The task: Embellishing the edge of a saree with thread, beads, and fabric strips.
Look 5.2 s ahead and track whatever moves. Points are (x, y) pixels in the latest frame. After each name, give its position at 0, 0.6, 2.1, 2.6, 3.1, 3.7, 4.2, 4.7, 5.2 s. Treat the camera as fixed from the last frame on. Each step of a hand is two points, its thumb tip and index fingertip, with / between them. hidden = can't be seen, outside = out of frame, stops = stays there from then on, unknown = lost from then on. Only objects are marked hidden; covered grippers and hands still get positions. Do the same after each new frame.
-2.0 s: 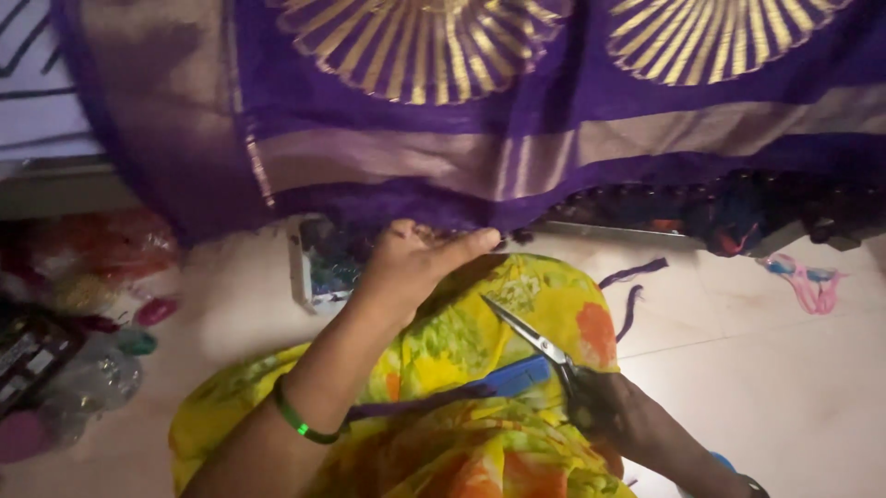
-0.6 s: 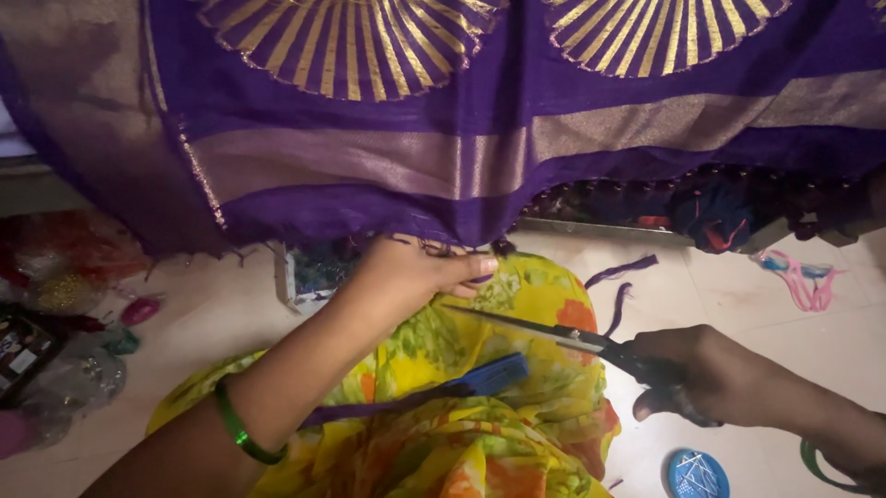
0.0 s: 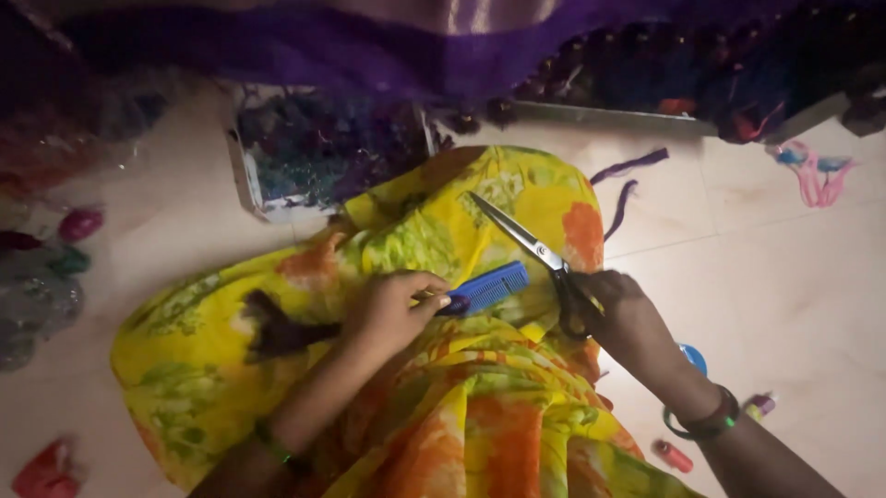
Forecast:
purple thread bundle: (332, 331) (387, 319) hidden hidden (744, 262) (600, 173) (455, 118) (458, 143) (450, 147)
purple and gold saree: (415, 35) (415, 35) (415, 35) (415, 35) (415, 35) outside outside outside outside
left hand: (444, 300)/(442, 287) outside (345, 239)/(349, 238) (371, 208)/(378, 205) (382, 218)/(368, 210) (431, 116)/(422, 129) (427, 154)/(430, 152) (443, 180)/(442, 170) (443, 181)/(443, 179)
right hand: (571, 307)/(568, 283) (487, 316)/(480, 307) unknown

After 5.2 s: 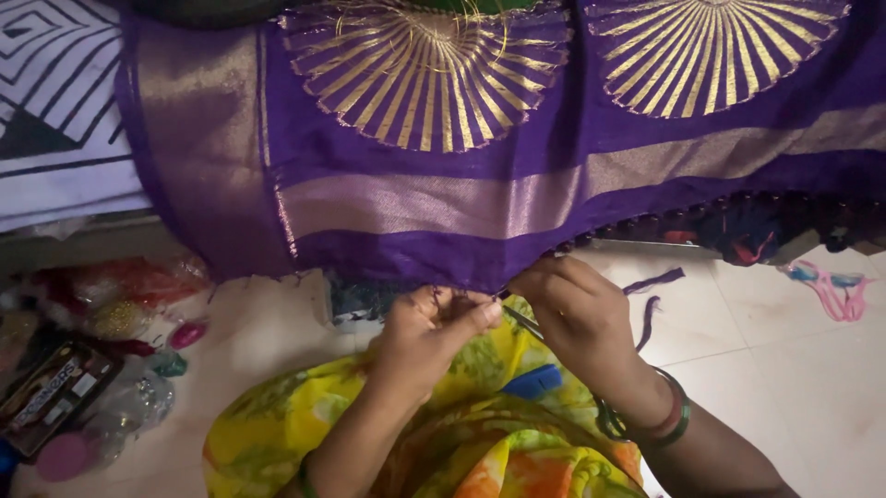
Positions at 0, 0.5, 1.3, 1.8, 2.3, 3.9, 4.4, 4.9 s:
purple thread bundle: (501, 295) (479, 302) (670, 309) (646, 318) (639, 295) (667, 384) (697, 383) (630, 373)
left hand: (489, 308)/(489, 306) (496, 311)/(494, 307) (492, 312)/(486, 308) (517, 281)/(523, 277) (523, 295)/(538, 300) (508, 331)/(509, 325) (519, 302)/(520, 301) (490, 313)/(494, 302)
right hand: (532, 298)/(514, 280) (509, 315)/(513, 304) (816, 355)/(750, 319) (853, 284)/(855, 287) (862, 251)/(867, 245) unknown

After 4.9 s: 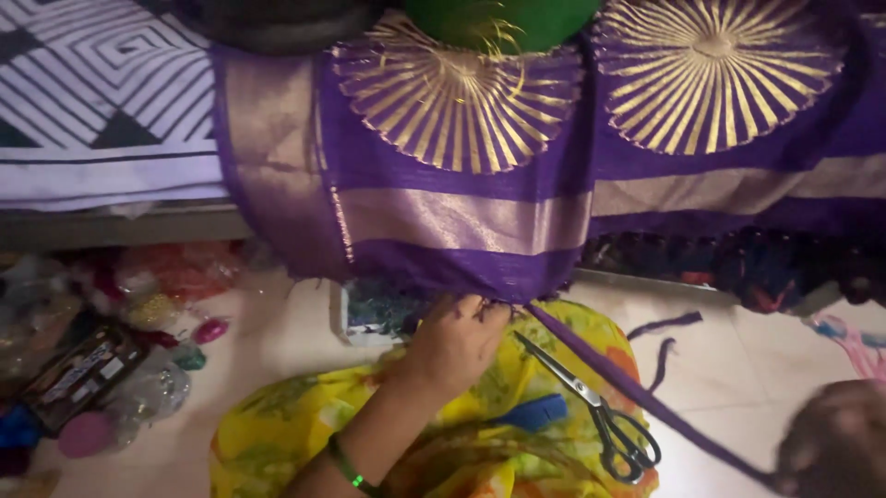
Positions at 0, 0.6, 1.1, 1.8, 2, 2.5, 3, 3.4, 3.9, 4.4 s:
blue comb: (529, 414) (529, 414) (529, 414) (529, 414) (529, 414) (486, 410) (511, 414) (548, 347) (569, 348) (561, 316)
purple thread bundle: (630, 387) (500, 297) (497, 341) (494, 301) (501, 341) (486, 342) (476, 317) (490, 319) (485, 323) (475, 343)
purple and gold saree: (505, 173) (507, 158) (517, 157) (496, 164) (514, 167) (492, 171) (503, 163) (485, 162) stops
left hand: (499, 320)/(503, 309) (500, 301)/(513, 306) (492, 295)/(495, 296) (502, 312)/(497, 305) (502, 299)/(493, 309) (503, 301)/(496, 308) (500, 280)/(508, 300) (501, 291)/(494, 310) (502, 296)/(493, 318) (505, 302)/(475, 326)

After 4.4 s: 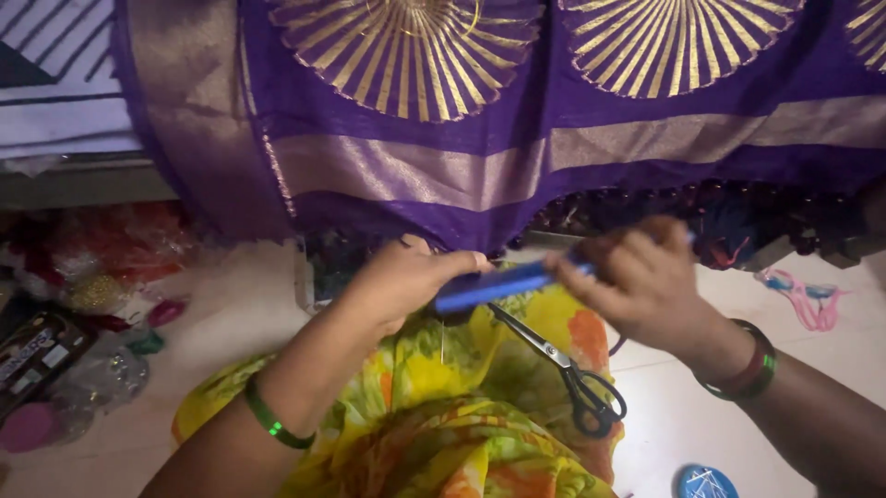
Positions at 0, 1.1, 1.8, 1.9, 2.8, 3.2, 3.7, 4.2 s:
blue comb: (540, 275) (519, 383) (498, 382) stops
purple thread bundle: (454, 310) (455, 284) (471, 287) (475, 286) (490, 292) (471, 281) (473, 283) (484, 295)
purple and gold saree: (464, 122) (459, 123) (465, 131) (469, 132) (487, 138) (474, 145) (476, 152) (464, 145)
left hand: (483, 267)/(454, 293) (470, 253)/(475, 272) (472, 292)/(470, 285) (470, 278)/(469, 274) (461, 276)/(467, 266) (471, 278)/(487, 279) (461, 285)/(462, 275) (491, 277)/(496, 277)
right hand: (563, 290)/(546, 273) (547, 371)/(510, 363) (480, 262)/(470, 276) (490, 270)/(478, 288) (493, 284)/(486, 312) (481, 329)/(476, 341) (496, 276)/(487, 288) (512, 283)/(514, 276)

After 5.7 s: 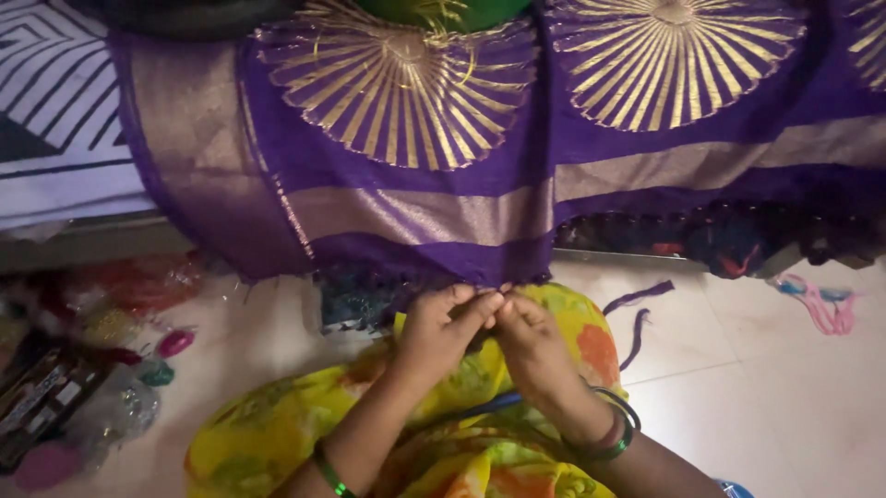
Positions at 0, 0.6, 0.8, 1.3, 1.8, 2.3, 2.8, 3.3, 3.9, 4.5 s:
purple thread bundle: (480, 324) (485, 353) (482, 358) (473, 364) (490, 329) (470, 310) (489, 311) (480, 311) stops
thin gold thread strand: hidden hidden hidden (404, 58) (519, 367) (517, 325) (492, 341) (517, 308) (475, 413) (469, 376)
purple and gold saree: (464, 169) (463, 177) (461, 179) (463, 184) (468, 169) (435, 166) (461, 154) (464, 159) stops
left hand: (489, 299)/(491, 300) (495, 310)/(501, 308) (489, 306)/(494, 304) (492, 317)/(492, 310) (489, 312)/(499, 310) (470, 290)/(481, 290) (486, 295)/(498, 291) (476, 292)/(486, 290) (480, 312)/(490, 310) (470, 297)/(483, 297)
right hand: (505, 303)/(489, 314) (558, 296)/(564, 290) (527, 182)/(534, 169) (449, 121)/(440, 127) (525, 383)/(511, 378) (597, 343)/(586, 338) (510, 350)/(504, 349) (691, 345)/(672, 353) (481, 382)/(452, 321) (512, 401)/(491, 328)

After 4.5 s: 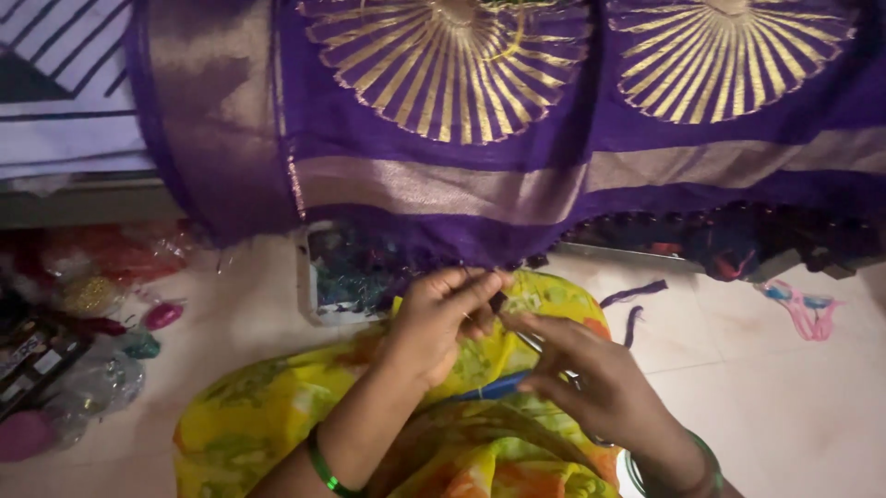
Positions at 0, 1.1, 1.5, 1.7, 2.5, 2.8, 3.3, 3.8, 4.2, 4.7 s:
purple thread bundle: (496, 300) (482, 290) (480, 295) (484, 306) (477, 297) (484, 299) (481, 293) (467, 306) (467, 291) (444, 306)
thin gold thread strand: (485, 362) (523, 301) (528, 302) (525, 299) (460, 285) (457, 274) (481, 282) (455, 300) (467, 283) (447, 287)
purple and gold saree: (498, 144) (506, 137) (504, 135) (509, 141) (516, 138) (525, 144) (504, 141) (508, 138) (497, 136) (488, 135)
left hand: (491, 283)/(503, 284) (475, 280)/(484, 281) (478, 286)/(486, 289) (488, 299)/(488, 301) (464, 287)/(464, 277) (461, 292)/(460, 287) (465, 297)/(468, 283) (459, 290)/(452, 283) (461, 290)/(461, 282) (451, 290)/(444, 281)
right hand: (526, 390)/(512, 316) (662, 373)/(651, 331) (645, 368)/(624, 338) (598, 360)/(576, 330) (452, 281)/(443, 266) (466, 259)/(466, 251) (500, 295)/(496, 280) (456, 283)/(444, 262) (486, 294)/(468, 272) (486, 306)/(455, 290)

